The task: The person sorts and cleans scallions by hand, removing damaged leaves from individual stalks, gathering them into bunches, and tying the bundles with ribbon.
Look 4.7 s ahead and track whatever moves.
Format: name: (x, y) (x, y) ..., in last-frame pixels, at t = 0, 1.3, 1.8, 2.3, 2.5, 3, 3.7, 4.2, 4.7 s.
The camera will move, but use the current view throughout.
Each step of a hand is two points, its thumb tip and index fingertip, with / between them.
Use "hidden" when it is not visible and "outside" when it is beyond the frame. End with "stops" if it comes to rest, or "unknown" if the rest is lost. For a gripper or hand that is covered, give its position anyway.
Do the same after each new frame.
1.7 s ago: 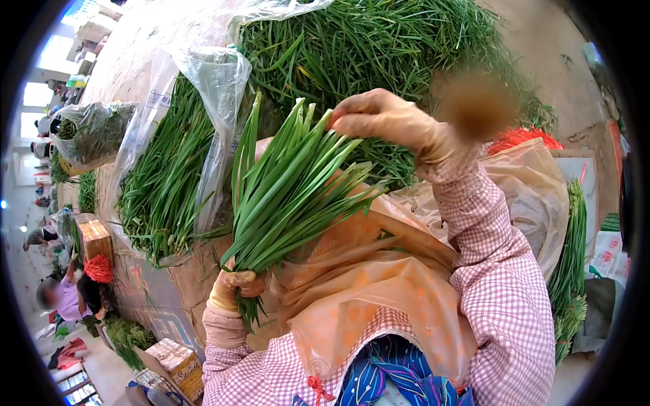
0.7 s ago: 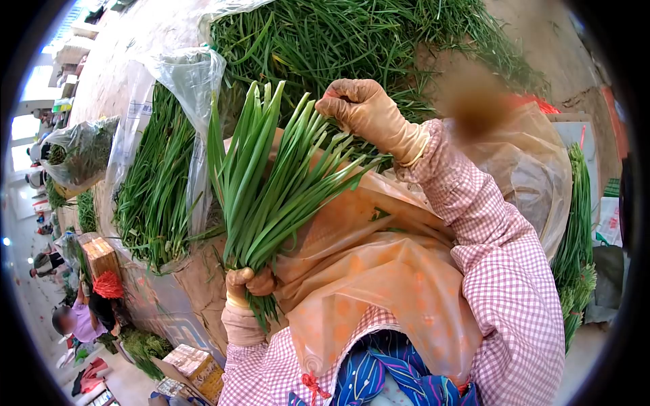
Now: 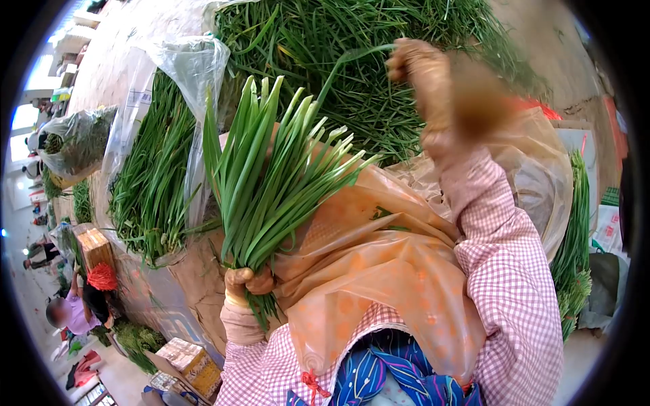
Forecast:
left hand: (243, 273)/(267, 248) (246, 276)/(269, 257) (247, 274)/(268, 250) (246, 272)/(268, 255) (245, 272)/(265, 256) (246, 273)/(266, 252) (246, 271)/(266, 254) (245, 273)/(270, 257) (266, 281)/(267, 255)
right hand: (401, 41)/(392, 43) (423, 43)/(417, 46) (330, 133)/(332, 136) (353, 101)/(350, 110) (434, 76)/(426, 81) (341, 130)/(340, 144) (386, 99)/(382, 108) (364, 132)/(364, 141) (316, 170)/(312, 160)

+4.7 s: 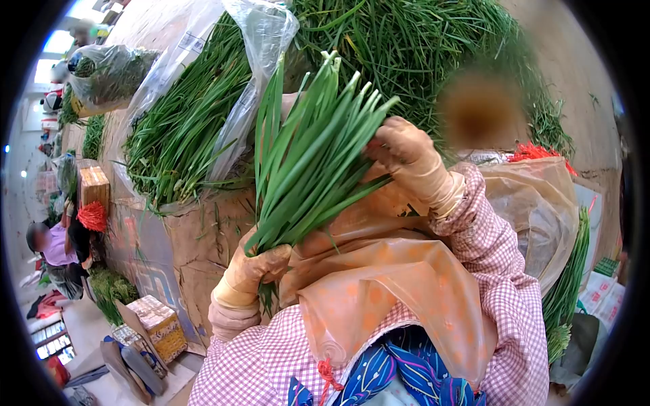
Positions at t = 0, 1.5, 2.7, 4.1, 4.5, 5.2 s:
small bunch of scallions: (310, 162) (376, 194) (420, 199) (389, 198) (381, 202) (350, 230)
left hand: (289, 248)/(293, 223) (294, 294)/(306, 222) (425, 208)/(429, 184) (385, 154)/(402, 164) (395, 174)/(394, 161) (407, 191)/(413, 157)
right hand: (369, 152)/(368, 142) (418, 98)/(366, 94) (425, 128)/(414, 142) (435, 120)/(418, 114) (419, 117)/(411, 100) (393, 121)/(395, 85)

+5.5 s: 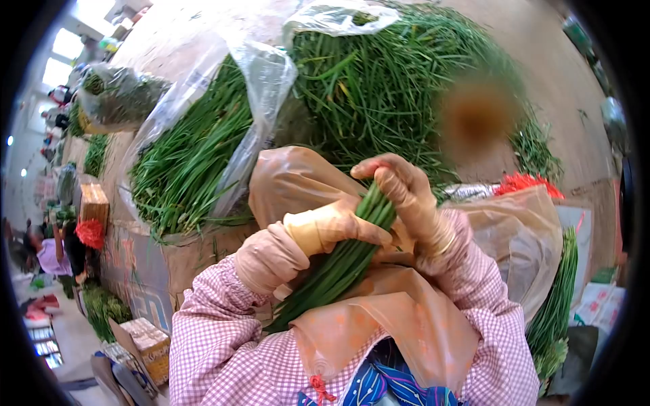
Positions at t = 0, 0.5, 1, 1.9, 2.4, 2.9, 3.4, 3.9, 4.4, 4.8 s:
small bunch of scallions: (340, 259) (353, 236) (396, 149) (436, 129) (485, 177) (499, 186) (394, 209) (404, 215) (412, 226) (572, 290)
left hand: (383, 244)/(392, 231) (392, 216)/(393, 201) (404, 66)/(402, 60) (381, 29)/(394, 44) (440, 140)/(442, 145) (408, 252)/(412, 240) (402, 152)/(405, 105) (415, 135)/(398, 87) (439, 148)/(434, 146) (548, 153)/(536, 134)
right hand: (383, 169)/(368, 172) (435, 131)/(401, 119) (474, 112)/(435, 107) (425, 138)/(426, 113) (520, 131)/(511, 109) (548, 139)/(536, 104) (403, 246)/(375, 217) (402, 247)/(379, 214) (404, 258)/(381, 218) (557, 307)/(556, 282)

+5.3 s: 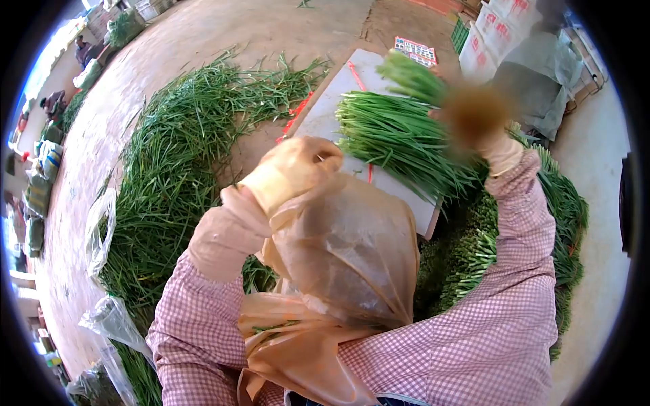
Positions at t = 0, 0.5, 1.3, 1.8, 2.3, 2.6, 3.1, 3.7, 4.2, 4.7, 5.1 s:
large bundle of scallions: (406, 140) (401, 125) (408, 136) (405, 134) (415, 133) (416, 131) (408, 128) (395, 136) (373, 153) (353, 150) (350, 152)
red plastic tie: (357, 79) (357, 79) (357, 79) (357, 79) (357, 79) (351, 180) (390, 141) (392, 143) (379, 193) (406, 168) (390, 160)
left hand: (337, 164)/(335, 155) (374, 172)/(374, 159) (365, 155)/(393, 105) (365, 155)/(394, 104) (368, 156)/(395, 103) (368, 154)/(395, 105) (382, 150)/(392, 114) (380, 136)/(385, 124) (349, 176)/(358, 158) (350, 186)/(349, 177) (351, 173)/(345, 173)
right hand: (431, 119)/(434, 71) (382, 162)/(387, 110) (400, 140)/(405, 108) (411, 163)/(417, 165) (371, 183)/(371, 176) (378, 174)/(377, 171) (399, 118)/(398, 122) (377, 101)/(378, 103) (351, 120)/(356, 121) (362, 111)/(367, 113) (360, 115)/(363, 113)

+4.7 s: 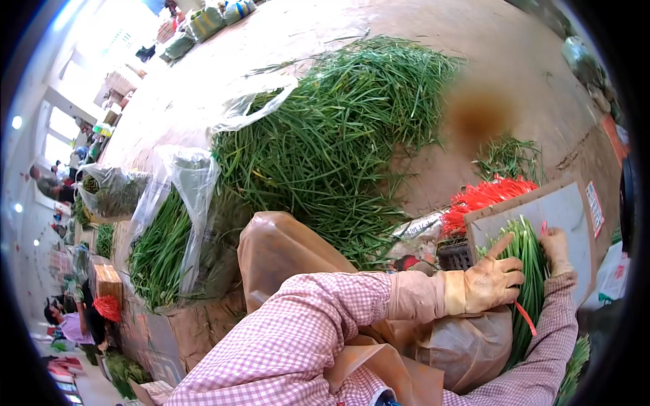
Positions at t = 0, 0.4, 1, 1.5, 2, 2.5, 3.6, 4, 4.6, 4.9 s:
large bundle of scallions: (523, 279) (524, 280) (529, 299) (524, 297) (524, 294) (531, 297) (550, 281) (587, 266) (573, 275) (539, 274)
red plastic tie: (520, 310) (527, 296) (548, 265) (544, 260) (551, 268) (542, 276) hidden hidden hidden hidden
left hand: (500, 305)/(506, 298) (511, 300)/(509, 296) (540, 273)/(533, 276) (538, 266)/(532, 266) (537, 273)/(542, 261) (512, 301)/(547, 255) (525, 303)/(525, 275) (528, 311)/(573, 214) (522, 292)/(546, 244) (543, 262)/(549, 246)
right hand: (542, 240)/(542, 244) (545, 251)/(547, 251) (544, 257)/(544, 254) (543, 258)/(543, 255) (542, 268)/(540, 264) (564, 258)/(561, 258) (505, 291)/(505, 285) (512, 283)/(511, 279) (528, 287)/(528, 282) (516, 312)/(517, 306)

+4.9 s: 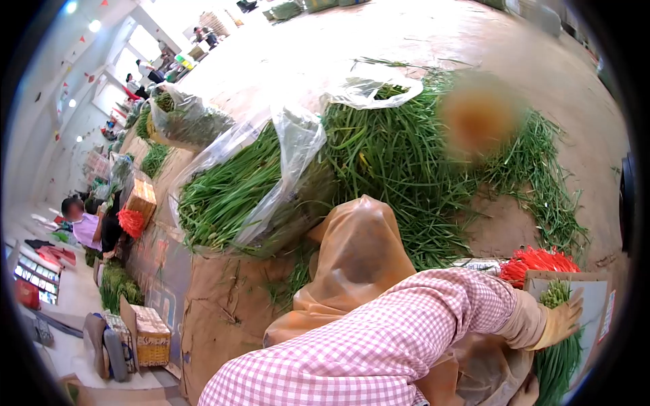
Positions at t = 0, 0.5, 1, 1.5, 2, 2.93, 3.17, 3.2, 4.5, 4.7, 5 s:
large bundle of scallions: (557, 345) (562, 334) (561, 347) (565, 348) (565, 350) (585, 213) (485, 170) (467, 175) (320, 215) (327, 214) (348, 231)
red plastic tie: hidden hidden (549, 359) (550, 351) (538, 342) (554, 185) (394, 169) (369, 171) (246, 243) (244, 247) (255, 278)
left hand: (564, 335)/(573, 324) (566, 332)/(574, 315) (546, 334)/(577, 320) (540, 337)/(577, 307) (540, 337)/(576, 308) (561, 229)/(549, 220) (421, 199)/(428, 195) (400, 203)/(414, 195) (265, 270)/(294, 237) (271, 272)/(291, 236) (275, 253)/(294, 227)
right hand: (533, 367)/(535, 363) (568, 354)/(560, 352) (542, 376)/(533, 375) (531, 376)/(521, 377) (549, 389)/(547, 385) (557, 385)/(558, 380) (529, 332)/(532, 326) (521, 327)/(523, 320) (445, 232)/(436, 234) (416, 231)/(405, 217) (418, 193)/(416, 182)

